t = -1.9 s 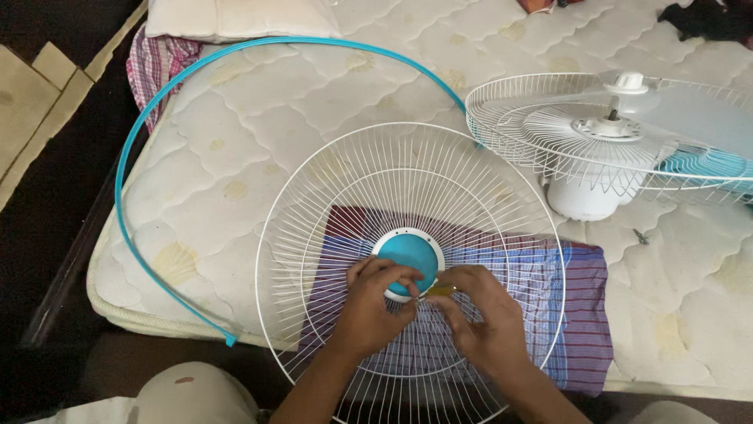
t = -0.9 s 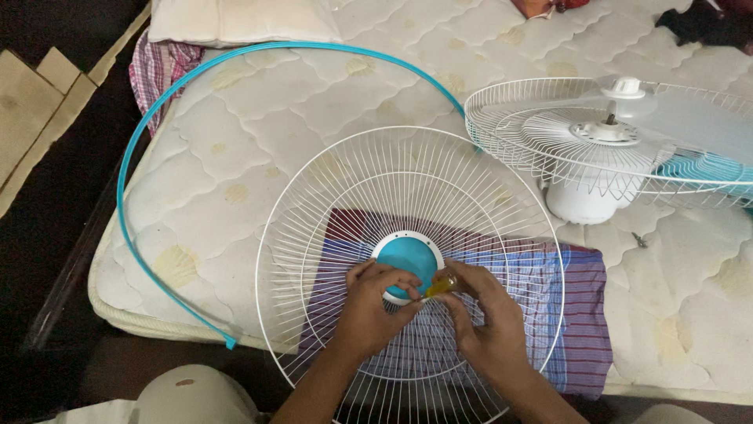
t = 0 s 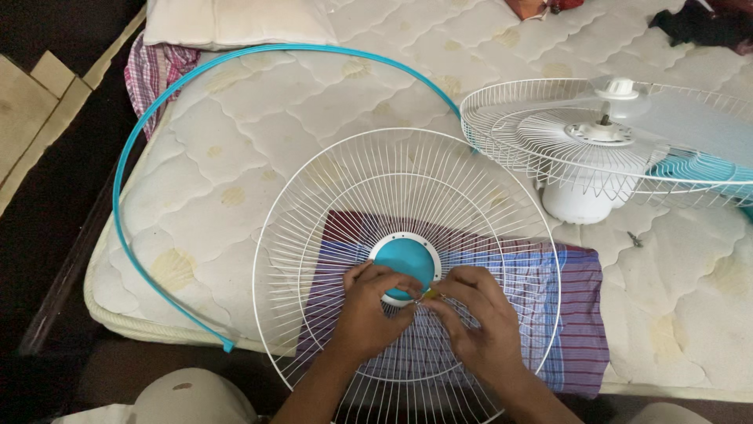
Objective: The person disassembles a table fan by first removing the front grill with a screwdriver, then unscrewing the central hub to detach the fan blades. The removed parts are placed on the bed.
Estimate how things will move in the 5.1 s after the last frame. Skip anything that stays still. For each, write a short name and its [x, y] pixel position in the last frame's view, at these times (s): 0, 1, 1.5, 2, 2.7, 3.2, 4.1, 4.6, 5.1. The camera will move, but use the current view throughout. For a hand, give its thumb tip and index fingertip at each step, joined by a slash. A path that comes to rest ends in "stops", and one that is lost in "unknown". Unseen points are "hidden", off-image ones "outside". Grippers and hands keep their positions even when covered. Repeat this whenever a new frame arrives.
yellow-handled screwdriver: [432, 292] [442, 285] [460, 281] [456, 275] [455, 282] stops
small metal screw: [416, 302] [416, 302] [420, 301] [420, 292] [592, 282] [717, 274] [681, 270] [670, 266] [672, 267]
left hand: [414, 314]/[417, 294] [417, 314]/[419, 298] [421, 313]/[418, 300] [422, 297]/[413, 292] [498, 278]/[494, 278] [699, 319]/[698, 270] [683, 304]/[681, 258] [657, 240]/[652, 239] [683, 223]/[682, 219]
right hand: [425, 306]/[433, 282] [446, 291]/[452, 264] [469, 271]/[473, 246] [445, 296]/[460, 247] [496, 290]/[498, 274] [717, 279]/[723, 272] [677, 279]/[692, 266] [674, 272]/[685, 267] [669, 273]/[679, 267]

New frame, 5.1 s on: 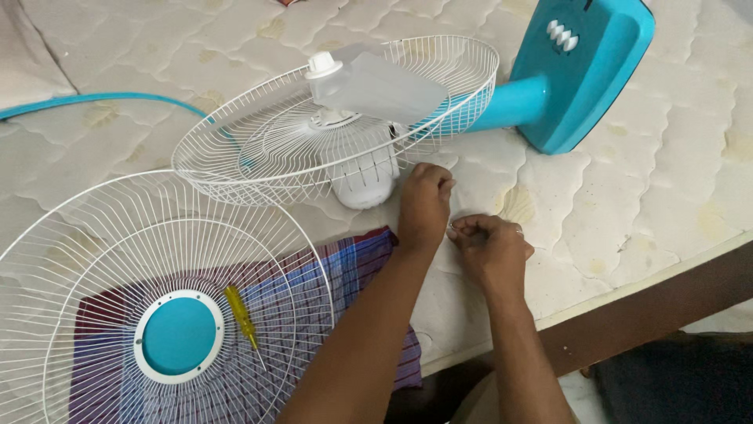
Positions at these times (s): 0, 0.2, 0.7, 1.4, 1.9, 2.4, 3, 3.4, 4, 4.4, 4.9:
yellow-handled screwdriver: [245, 324] [245, 324] [246, 316] [248, 305] [251, 300] [243, 303] [240, 296] [225, 296] [220, 307] [205, 322] hidden
round white wire front fan grill: [179, 337] [179, 337] [179, 337] [186, 343] [153, 350] [177, 355] [171, 370] [159, 385] stops
round turquoise center cap: [179, 337] [179, 337] [179, 337] [185, 342] [152, 349] [176, 355] [171, 370] [162, 384] stops
left hand: [449, 183]/[447, 179] [441, 216]/[440, 212] [238, 322]/[228, 301] [204, 369]/[159, 328] [191, 394]/[173, 361] [195, 390]/[168, 365] [183, 377]/[171, 323] [214, 337]/[192, 311] [216, 343]/[201, 322] stops
right hand: [452, 233]/[458, 224] [455, 238]/[463, 224] [458, 232]/[442, 206] [237, 331]/[238, 281] [240, 305]/[247, 264] [230, 310]/[243, 264] [227, 304]/[243, 266] [211, 311]/[216, 269] [209, 327]/[212, 286] [203, 339]/[185, 309] [191, 354]/[166, 328]

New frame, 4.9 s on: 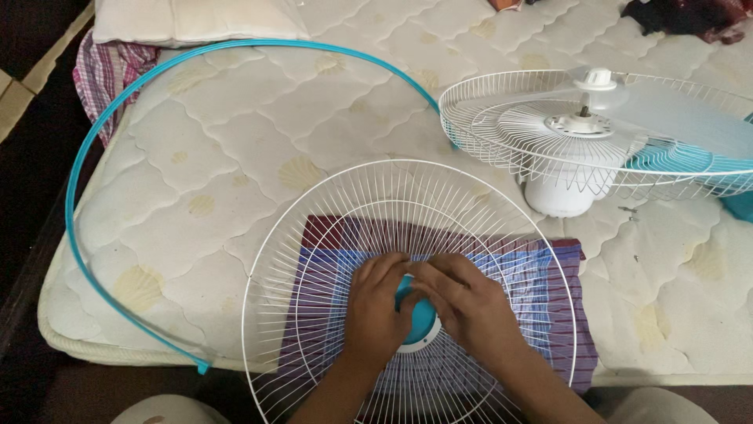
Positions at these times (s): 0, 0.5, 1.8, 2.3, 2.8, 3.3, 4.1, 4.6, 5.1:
right hand: [418, 294]/[412, 264] [419, 283]/[416, 256] [425, 278]/[432, 253] [429, 278]/[429, 255] [430, 277]/[431, 255] [434, 276]/[433, 251] [442, 271]/[431, 253] [436, 277]/[430, 259] [433, 279]/[427, 257]

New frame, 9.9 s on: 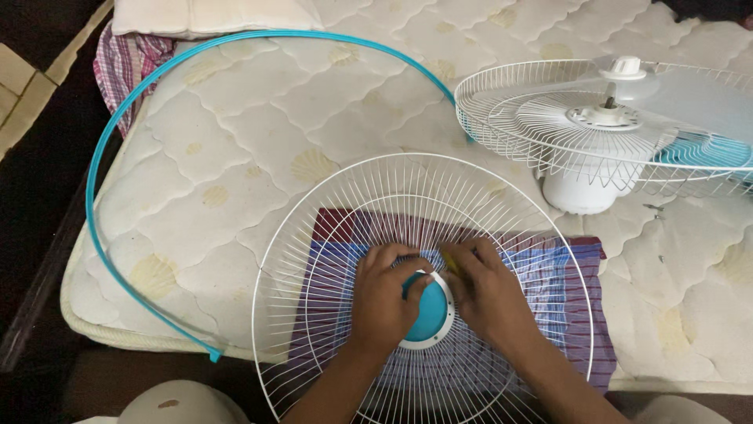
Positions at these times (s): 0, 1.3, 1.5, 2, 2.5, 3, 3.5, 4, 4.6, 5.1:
yellow-handled screwdriver: [449, 263] [451, 269] [451, 269] [452, 262] [453, 254] [454, 254] [454, 253] [473, 270] [499, 292] [499, 292]
left hand: [430, 278]/[429, 266] [435, 282]/[426, 275] [435, 280]/[424, 271] [435, 280]/[429, 260] [434, 282]/[428, 263] [436, 283]/[430, 262] [436, 280]/[428, 258] [437, 280]/[429, 258] [446, 275]/[438, 254] [666, 300]/[663, 274]
right hand: [445, 278]/[441, 247] [443, 285]/[437, 249] [441, 283]/[439, 249] [462, 282]/[438, 249] [447, 278]/[438, 257] [443, 271]/[443, 257] [448, 273]/[437, 258] [449, 276]/[440, 255] [475, 259]/[473, 248] [712, 230]/[709, 221]

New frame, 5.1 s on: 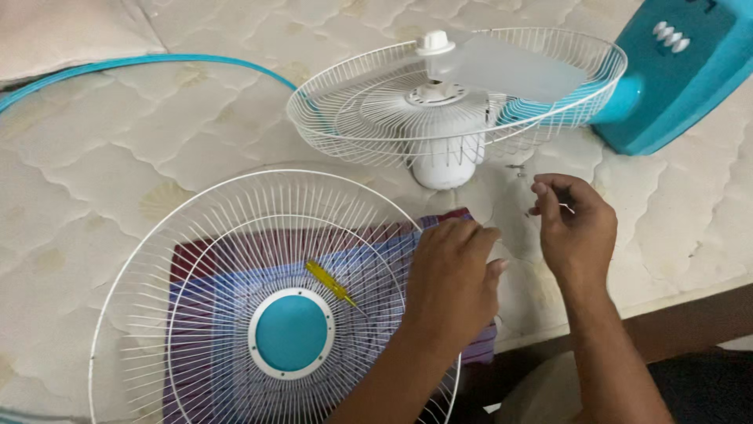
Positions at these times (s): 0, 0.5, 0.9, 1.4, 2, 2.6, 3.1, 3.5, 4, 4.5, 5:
round white wire front fan grill: [292, 333] [292, 333] [292, 333] [292, 333] [302, 334] [328, 326] [318, 330] [319, 331] [312, 336] stops
round turquoise center cap: [292, 333] [292, 333] [292, 333] [292, 333] [292, 333] [292, 333] [315, 341] [113, 364] [300, 341] [315, 332] [318, 330]
small metal screw: [535, 181] [532, 207] [525, 183] hidden hidden hidden hidden hidden hidden hidden hidden
left hand: [501, 267]/[495, 243] [531, 261]/[520, 230] [433, 312]/[426, 273] [318, 382]/[292, 338] [162, 383]/[122, 374] [194, 370]/[241, 345] [272, 349]/[278, 332] [120, 388]/[123, 394] [279, 375]/[282, 378] [301, 366]/[276, 335] [340, 396]/[313, 342]
right hand: [535, 190]/[533, 182] [539, 219]/[539, 207] [531, 212]/[528, 202] [343, 355]/[340, 334] [300, 396]/[289, 364] [325, 385]/[306, 357] [324, 387]/[300, 365] [318, 391]/[301, 363] [333, 360]/[335, 310] [359, 353]/[354, 314] [371, 348]/[370, 319]

